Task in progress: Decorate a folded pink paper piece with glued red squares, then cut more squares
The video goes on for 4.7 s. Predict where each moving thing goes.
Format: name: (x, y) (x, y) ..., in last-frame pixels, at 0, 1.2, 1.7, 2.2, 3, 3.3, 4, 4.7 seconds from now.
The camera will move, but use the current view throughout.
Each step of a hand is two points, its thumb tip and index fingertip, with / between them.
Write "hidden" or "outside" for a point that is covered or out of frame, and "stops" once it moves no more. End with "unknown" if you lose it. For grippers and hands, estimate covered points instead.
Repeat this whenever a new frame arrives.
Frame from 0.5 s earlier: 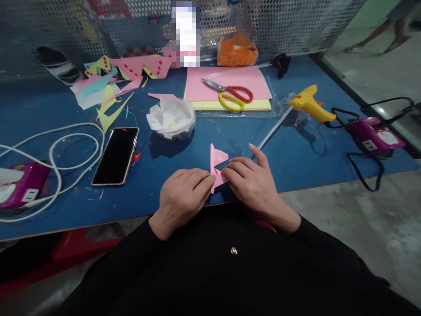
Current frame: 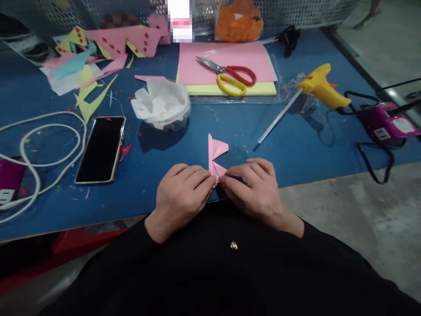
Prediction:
left hand: (214, 181)/(216, 181) (210, 175)/(209, 179) (211, 173)/(209, 177) (210, 173)/(208, 179) (209, 196)/(219, 179) (210, 199)/(217, 182) (211, 200)/(218, 181) (207, 183)/(204, 174)
right hand: (225, 180)/(222, 181) (219, 177)/(221, 181) (218, 177)/(223, 181) (218, 176)/(223, 180) (237, 184)/(231, 176) (227, 196)/(220, 183) (221, 203)/(215, 186) (229, 196)/(218, 184)

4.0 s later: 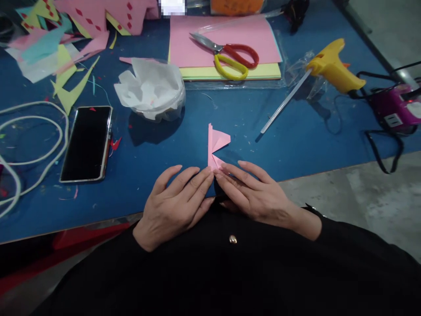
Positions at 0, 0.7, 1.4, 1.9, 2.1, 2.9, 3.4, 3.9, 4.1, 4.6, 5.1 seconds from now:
folded pink paper piece: (216, 150) (215, 152) (205, 174) (220, 139) (217, 142) (208, 153) stops
left hand: (211, 196)/(217, 176) (206, 179)/(202, 169) (179, 177)/(180, 183) (152, 146)/(150, 125) (201, 161)/(208, 146) (205, 175)/(209, 167) (208, 176)/(209, 177) (209, 171)/(208, 177) (209, 171)/(208, 177) (209, 170)/(206, 177) (215, 186)/(219, 173)
right hand: (221, 198)/(214, 181) (229, 191)/(217, 179) (238, 150)/(219, 136) (249, 146)/(239, 148) (239, 154)/(232, 154) (222, 171)/(219, 175) (220, 172)/(219, 176) (219, 169)/(221, 173) (219, 169)/(222, 174) (220, 169)/(223, 170) (226, 168)/(225, 162)

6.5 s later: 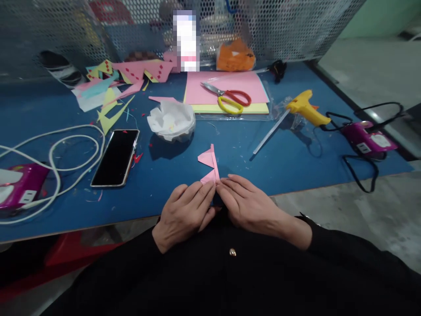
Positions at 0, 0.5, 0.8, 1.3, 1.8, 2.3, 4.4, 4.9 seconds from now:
folded pink paper piece: (210, 166) (211, 166) (210, 166) (206, 160) (205, 157) (188, 132) (161, 145) (179, 158)
left hand: (216, 202)/(217, 187) (218, 204)/(217, 186) (217, 202)/(217, 186) (215, 184)/(217, 183) (214, 172)/(216, 174) (169, 121)/(167, 126) (159, 138)/(166, 135) unknown
right hand: (227, 201)/(215, 189) (231, 196)/(218, 186) (229, 197)/(215, 188) (236, 172)/(229, 161) (220, 135)/(212, 126) (230, 117)/(226, 122) (182, 142)/(181, 140) unknown

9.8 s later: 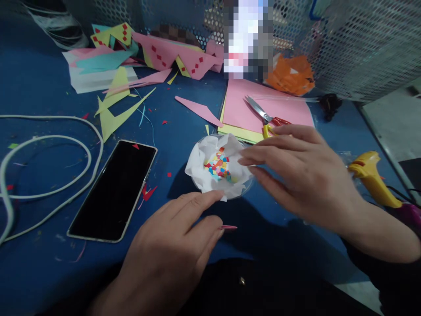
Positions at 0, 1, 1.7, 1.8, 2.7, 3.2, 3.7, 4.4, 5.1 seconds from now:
folded pink paper piece: (227, 227) (246, 225) (244, 220) (248, 222) (253, 233) (226, 207) stops
yellow hot glue gun: (370, 175) (371, 170) outside outside (334, 220) (362, 205) (322, 271) (317, 267) (317, 269)
left hand: (219, 219)/(222, 224) (254, 220)/(247, 216) (260, 216)/(244, 208) (269, 218)/(248, 213) (269, 223)/(263, 223) (240, 191)/(230, 189) (239, 191)/(232, 192) stops
right hand: (253, 165)/(241, 162) (365, 183)/(366, 187) unknown

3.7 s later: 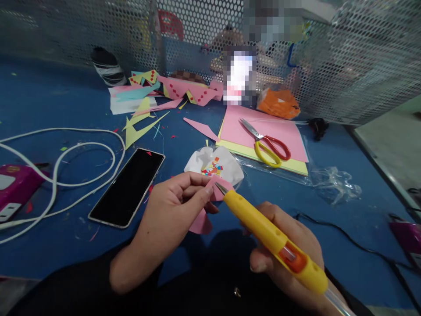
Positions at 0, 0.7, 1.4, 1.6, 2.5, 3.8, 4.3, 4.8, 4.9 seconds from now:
folded pink paper piece: (212, 195) (213, 195) (212, 195) (213, 195) (212, 195) (205, 193) (188, 191) (193, 189) (197, 193)
yellow hot glue gun: (273, 239) (271, 238) (271, 238) (271, 238) (270, 237) (359, 184) (343, 174) (330, 166) (330, 166)
left hand: (222, 185)/(219, 188) (224, 184)/(221, 187) (223, 185)/(220, 187) (223, 185)/(220, 188) (222, 186)/(220, 188) (215, 181)/(209, 177) (199, 178)/(193, 177) (201, 177)/(196, 178) (203, 180)/(199, 183)
right hand: (249, 266)/(250, 239) (238, 247)/(259, 239) (238, 242)/(263, 240) (238, 242)/(263, 239) (237, 242)/(260, 238) (337, 196)/(332, 190) (344, 182)/(342, 189) (302, 179)/(283, 166) (254, 172)/(241, 172)

